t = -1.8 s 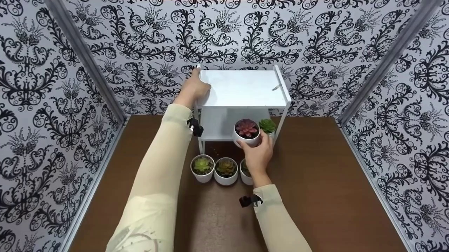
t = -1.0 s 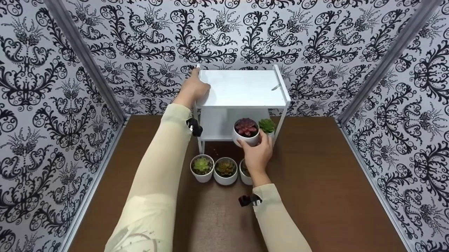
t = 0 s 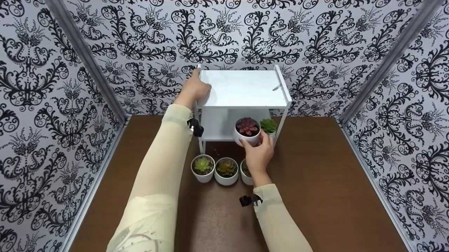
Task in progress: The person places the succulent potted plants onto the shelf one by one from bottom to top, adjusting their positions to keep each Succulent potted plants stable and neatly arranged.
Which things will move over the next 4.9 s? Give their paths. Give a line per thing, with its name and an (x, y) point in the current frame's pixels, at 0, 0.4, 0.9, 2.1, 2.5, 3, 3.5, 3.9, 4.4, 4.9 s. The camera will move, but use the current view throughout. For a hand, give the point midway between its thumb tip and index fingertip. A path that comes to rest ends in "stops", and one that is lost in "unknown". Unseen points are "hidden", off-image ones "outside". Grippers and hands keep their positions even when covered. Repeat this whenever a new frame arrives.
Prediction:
right hand: (251, 136) (251, 136) (251, 135) (251, 134) (252, 134) (252, 134) (253, 136) (254, 137) (255, 140) (256, 145)

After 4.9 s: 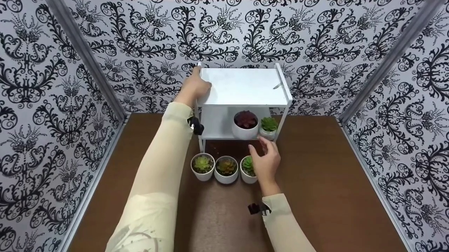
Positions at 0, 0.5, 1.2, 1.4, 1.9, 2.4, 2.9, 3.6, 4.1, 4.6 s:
right hand: (256, 144) (256, 147) (257, 151) (257, 152) (256, 155) (256, 159) (254, 161) (254, 165) (254, 167) (254, 169)

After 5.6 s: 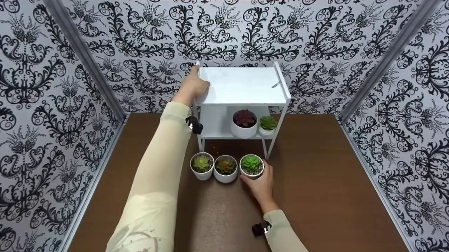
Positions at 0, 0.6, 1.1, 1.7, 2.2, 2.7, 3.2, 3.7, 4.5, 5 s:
bright green succulent in white pot with pebbles: (252, 167) (251, 167) (252, 167) (252, 166) (252, 165) (253, 162) (252, 162) (252, 161) (250, 160) (249, 158)
right hand: (253, 170) (252, 169) (252, 169) (253, 169) (253, 167) (253, 165) (253, 165) (252, 165) (251, 163) (250, 161)

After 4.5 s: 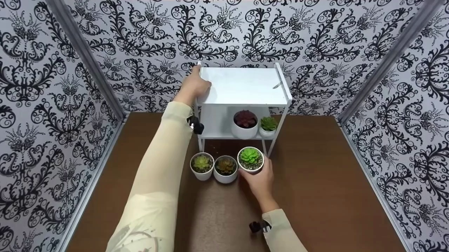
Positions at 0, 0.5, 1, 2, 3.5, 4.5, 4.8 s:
bright green succulent in white pot with pebbles: (250, 160) (249, 159) (245, 157) (237, 152) (227, 144) (225, 139) (224, 137)
right hand: (251, 164) (250, 162) (245, 160) (237, 155) (227, 147) (225, 142) (224, 140)

